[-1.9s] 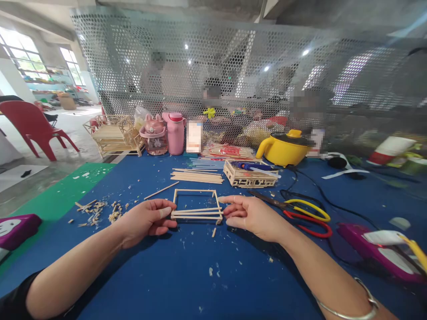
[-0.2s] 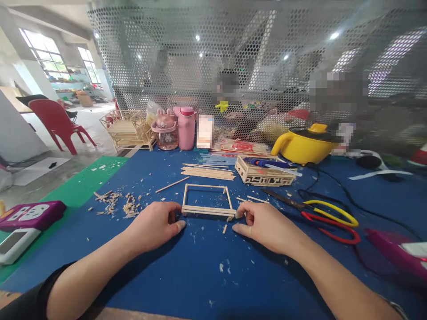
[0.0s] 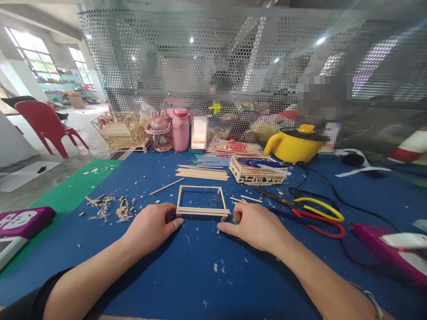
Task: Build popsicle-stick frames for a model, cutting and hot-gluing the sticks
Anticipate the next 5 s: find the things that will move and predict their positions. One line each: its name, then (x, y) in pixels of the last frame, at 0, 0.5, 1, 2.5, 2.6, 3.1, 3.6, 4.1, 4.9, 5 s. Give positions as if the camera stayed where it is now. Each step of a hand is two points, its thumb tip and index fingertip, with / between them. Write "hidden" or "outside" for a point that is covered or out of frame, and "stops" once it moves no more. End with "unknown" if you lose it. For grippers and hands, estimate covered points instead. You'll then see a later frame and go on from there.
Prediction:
short wooden stick offcut: (224, 235) (224, 235) (224, 235) (224, 235) (224, 235) (224, 235) (224, 235) (232, 238) (239, 210) (239, 210)
left hand: (180, 219)/(176, 221) (178, 216)/(177, 214) (178, 219)/(175, 215) (183, 231)/(184, 205) (183, 232)/(183, 206) (184, 230)/(184, 204) (175, 224)/(178, 197) (177, 188)/(173, 182) (185, 198)/(184, 192) (184, 198)/(184, 193)
right hand: (222, 226)/(240, 227) (231, 237)/(228, 245) (232, 241)/(232, 247) (235, 253)/(230, 207) (237, 254)/(228, 208) (240, 256)/(232, 205) (240, 255)/(234, 206) (230, 223)/(241, 213) (250, 211)/(241, 208) (249, 207)/(238, 201)

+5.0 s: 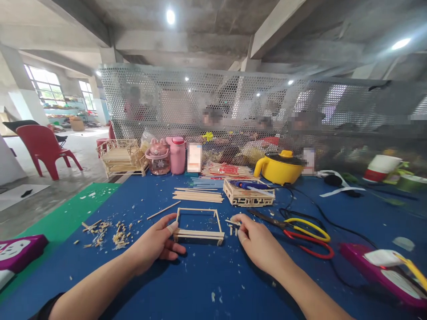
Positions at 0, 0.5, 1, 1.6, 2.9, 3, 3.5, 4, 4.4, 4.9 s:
left hand: (180, 220)/(180, 215) (177, 223)/(173, 215) (177, 227)/(173, 216) (177, 227)/(174, 218) (183, 242)/(200, 237) (182, 242)/(200, 236) (182, 241)/(199, 236) stops
right hand: (240, 228)/(231, 222) (223, 228)/(216, 225) (222, 234)/(213, 232) (222, 232)/(216, 233) (221, 232)/(215, 231) (228, 226)/(220, 219) (232, 225)/(225, 222) (249, 207)/(244, 206) (263, 230)/(268, 235) (229, 229)/(232, 246)

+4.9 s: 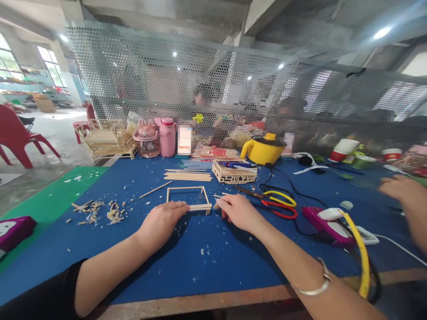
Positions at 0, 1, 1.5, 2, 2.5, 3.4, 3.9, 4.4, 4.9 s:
pair of long wooden sticks: (191, 207) (196, 203) (190, 214) (183, 226) (186, 215) (194, 221) (210, 243) (201, 233) (198, 234)
blue-handled cutting pliers: hidden hidden hidden (248, 215) (252, 212) (258, 206) (242, 218) (248, 207) (232, 225)
left hand: (174, 212)/(190, 208) (198, 198)/(199, 185) (214, 212)/(207, 229) (206, 202)/(205, 215) (188, 195)/(191, 201) (204, 206)/(206, 212) (225, 223)/(222, 231) (219, 217)/(218, 222) (216, 219)/(219, 218)
right hand: (217, 201)/(219, 214) (212, 196)/(218, 206) (212, 205)/(219, 218) (242, 219)/(253, 226) (252, 216)/(253, 215) (260, 216)/(254, 210) (229, 241)/(226, 211) (242, 240)/(230, 196) (243, 241)/(221, 208)

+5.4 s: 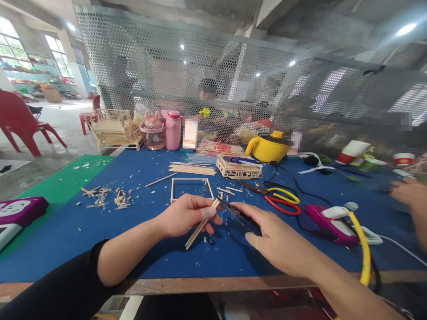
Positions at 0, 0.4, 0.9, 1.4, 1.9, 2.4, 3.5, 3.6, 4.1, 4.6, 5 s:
pair of long wooden sticks: (202, 224) (203, 208) (203, 208) (203, 206) (202, 205) (203, 207) (202, 198) (204, 196) (209, 205) (203, 202) (221, 209)
blue-handled cutting pliers: (239, 216) (239, 214) (236, 214) (234, 213) (233, 212) (235, 214) (235, 200) (234, 196) (247, 195) (252, 200) (250, 179)
left hand: (223, 208)/(223, 212) (218, 195)/(217, 205) (216, 205)/(215, 213) (215, 203)/(214, 212) (215, 202)/(214, 212) (215, 204)/(214, 213) (211, 189)/(213, 202) (209, 187)/(215, 201) (212, 198)/(212, 203) (214, 189)/(212, 194) (237, 203)/(229, 207)
right hand: (249, 229)/(225, 199) (245, 229)/(224, 199) (239, 227)/(222, 211) (241, 233)/(218, 199) (240, 231)/(217, 200) (238, 228)/(225, 222) (245, 222)/(229, 189) (243, 224)/(229, 189) (251, 217)/(235, 184) (248, 209)/(240, 196) (228, 193)/(230, 184)

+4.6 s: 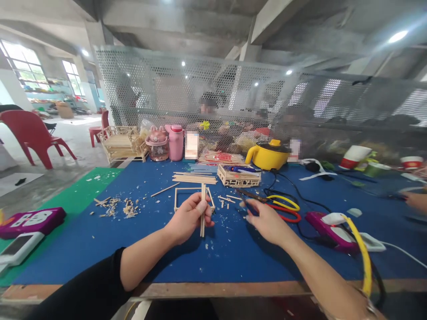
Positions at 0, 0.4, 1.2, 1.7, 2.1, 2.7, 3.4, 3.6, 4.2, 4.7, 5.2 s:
pair of long wooden sticks: (203, 210) (219, 215) (218, 219) (216, 218) (216, 219) (216, 217) (216, 216) (212, 215) (215, 219) stops
blue-handled cutting pliers: (249, 207) (244, 187) (235, 192) (238, 207) (237, 206) (254, 207) (247, 202) (247, 222) (244, 209) stops
left hand: (212, 197)/(211, 202) (232, 209)/(227, 213) (223, 221)/(223, 225) (222, 222)/(223, 226) (220, 221)/(223, 227) (220, 220)/(223, 227) (221, 221)/(222, 225) (220, 217)/(220, 221) (221, 222)/(223, 229) stops
right hand: (246, 216)/(238, 203) (224, 200)/(226, 192) (221, 205)/(220, 192) (236, 221)/(237, 197) (237, 221)/(240, 194) (262, 221)/(246, 195) (258, 221)/(242, 193) (251, 229)/(247, 211) (246, 222)/(237, 200) (249, 220)/(239, 196) (252, 220)/(237, 200)

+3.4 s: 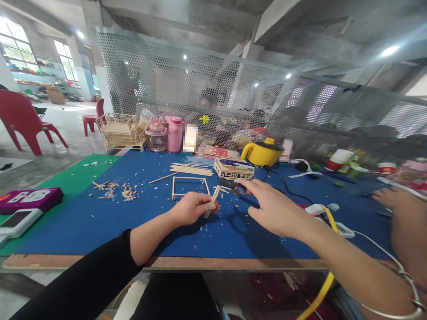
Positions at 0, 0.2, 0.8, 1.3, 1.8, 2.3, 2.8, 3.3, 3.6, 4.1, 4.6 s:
blue-handled cutting pliers: (242, 190) (240, 209) (238, 196) (235, 194) (235, 195) (236, 198) (244, 196) (235, 190) (237, 190) (239, 191) (241, 188)
right hand: (250, 206)/(237, 183) (243, 215)/(240, 201) (239, 207)/(233, 188) (242, 205)/(234, 184) (245, 205)/(232, 189) (241, 212)/(229, 208) (250, 209)/(230, 195) (252, 202)/(231, 177) (253, 199)/(232, 178) (254, 199)/(233, 180) (257, 198)/(236, 180)

